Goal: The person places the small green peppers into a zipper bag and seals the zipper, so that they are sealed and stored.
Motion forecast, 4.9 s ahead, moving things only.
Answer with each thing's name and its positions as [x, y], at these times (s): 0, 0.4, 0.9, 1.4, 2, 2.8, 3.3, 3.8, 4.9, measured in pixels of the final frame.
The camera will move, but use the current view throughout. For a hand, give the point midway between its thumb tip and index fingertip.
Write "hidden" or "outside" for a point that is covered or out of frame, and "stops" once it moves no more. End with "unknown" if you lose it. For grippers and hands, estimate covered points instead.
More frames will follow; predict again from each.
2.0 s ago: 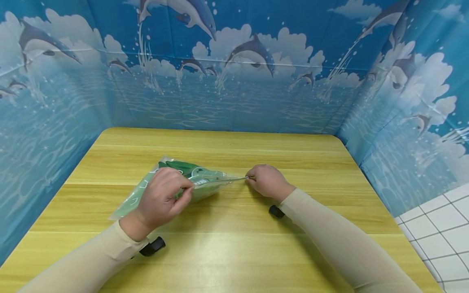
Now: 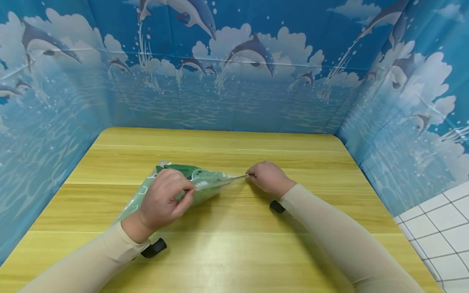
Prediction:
green dinosaur zipper bag with peppers: [182, 187] [182, 187] [182, 188] [182, 189] [183, 189] [184, 192] [185, 194] [187, 197] [192, 200]
left hand: [200, 189] [203, 191] [204, 193] [206, 196] [208, 197] [214, 202] [224, 211] [235, 222] [247, 235]
right hand: [253, 177] [253, 175] [253, 173] [253, 172] [253, 172] [255, 173] [259, 164] [264, 160] [271, 162]

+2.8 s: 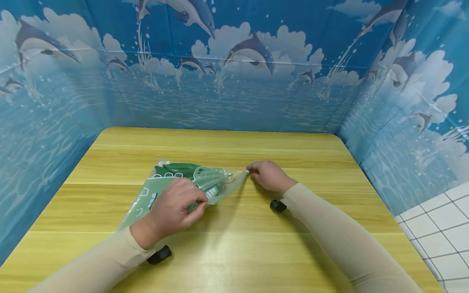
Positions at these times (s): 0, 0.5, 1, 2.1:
green dinosaur zipper bag with peppers: [183, 191] [184, 193] [186, 196] [191, 199]
left hand: [212, 201] [223, 211] [234, 221] [246, 235]
right hand: [255, 172] [259, 163] [264, 159] [271, 161]

